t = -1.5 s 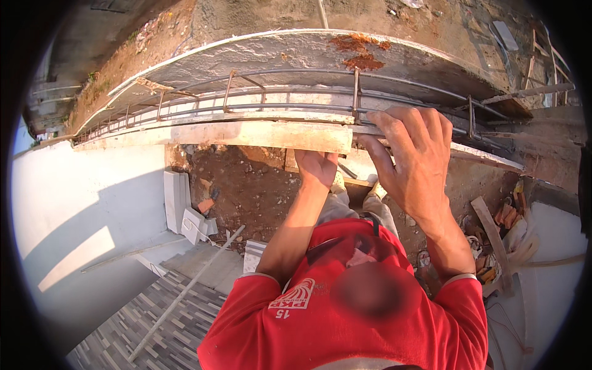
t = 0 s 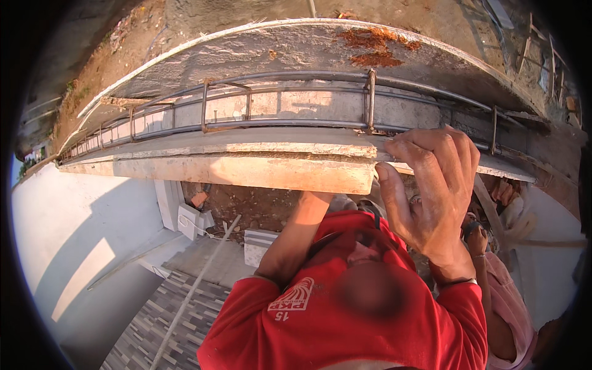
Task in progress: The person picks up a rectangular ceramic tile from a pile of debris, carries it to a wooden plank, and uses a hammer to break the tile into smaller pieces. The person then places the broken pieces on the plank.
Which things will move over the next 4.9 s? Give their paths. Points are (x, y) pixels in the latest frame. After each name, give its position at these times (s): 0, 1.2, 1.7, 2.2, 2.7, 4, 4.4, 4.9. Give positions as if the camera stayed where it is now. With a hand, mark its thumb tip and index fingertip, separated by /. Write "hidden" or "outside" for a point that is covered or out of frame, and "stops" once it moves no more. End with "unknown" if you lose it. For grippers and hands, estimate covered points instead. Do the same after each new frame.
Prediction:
long rectangular grey cement board: (377, 155) (353, 134) (356, 133) (346, 155) (376, 195) (409, 232) (414, 232) (433, 261)
left hand: (329, 148)/(330, 131) (285, 116)/(313, 103) (282, 116)/(314, 107) (286, 150)/(304, 134) (319, 187)/(327, 168) (359, 217)/(368, 196) (367, 214)/(373, 199) (409, 276)/(405, 257)
right hand: (393, 168)/(398, 147) (383, 134)/(388, 125) (383, 128)/(387, 120) (374, 161)/(380, 154) (407, 208)/(418, 203) (444, 253)/(452, 248) (444, 255)/(456, 252) (461, 259)/(466, 250)

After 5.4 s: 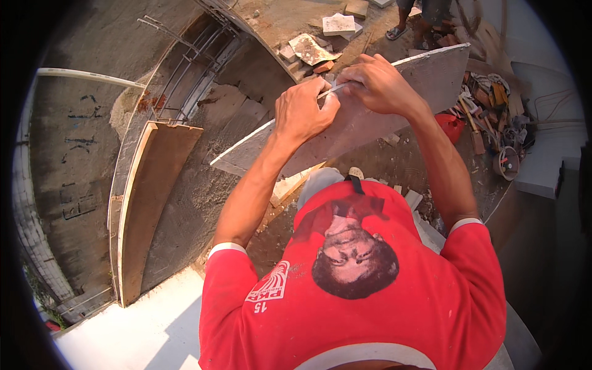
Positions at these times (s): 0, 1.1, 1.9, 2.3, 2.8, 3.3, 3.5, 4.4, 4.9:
long rectangular grey cement board: (346, 122) (336, 112) (362, 94) (370, 91) (377, 71) (381, 54) (384, 57) (383, 84) (384, 82)
left hand: (334, 97)/(327, 89) (299, 97)/(294, 98) (339, 77)/(331, 76) (349, 75)/(341, 76) (356, 60)/(347, 62) (363, 38)/(352, 42) (363, 43)/(354, 46) (369, 85)/(361, 92) (376, 82)/(371, 88)
right hand: (348, 89)/(343, 81) (406, 187)/(415, 180) (437, 203)/(433, 202) (414, 207)/(409, 207) (465, 150)/(460, 157) (456, 160)/(453, 166) (451, 174)/(448, 178) (476, 145)/(473, 146) (459, 71)/(459, 76)

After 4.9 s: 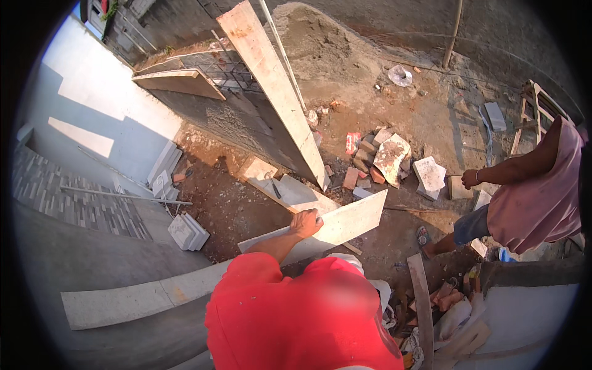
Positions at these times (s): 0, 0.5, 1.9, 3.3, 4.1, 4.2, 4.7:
long rectangular grey cement board: (326, 228) (341, 219) (509, 162) (576, 235) hidden hidden hidden
left hand: (320, 220)/(314, 218) (331, 214)/(325, 213) (504, 142)/(502, 140) unknown
right hand: (396, 312)/(392, 313) (427, 275)/(425, 278) (473, 248)/(463, 249) (523, 249)/(521, 248) (533, 316)/(532, 313) (532, 320)/(532, 317) (521, 343)/(520, 341)

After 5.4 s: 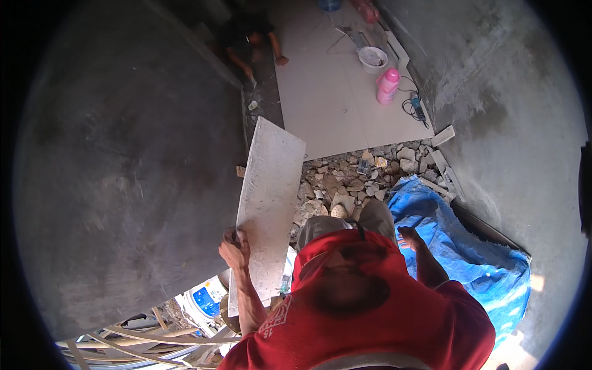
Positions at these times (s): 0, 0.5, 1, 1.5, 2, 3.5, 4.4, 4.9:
long rectangular grey cement board: (268, 213) (267, 91) (280, 15) outside outside outside outside outside
left hand: (240, 227)/(237, 228) (238, 103)/(234, 106) (256, 19)/(254, 20) outside outside outside outside outside
right hand: (397, 228)/(397, 230) (385, 166)/(383, 171) (371, 44)/(368, 44) (373, 54)/(372, 57) (348, 4)/(349, 7) outside outside outside

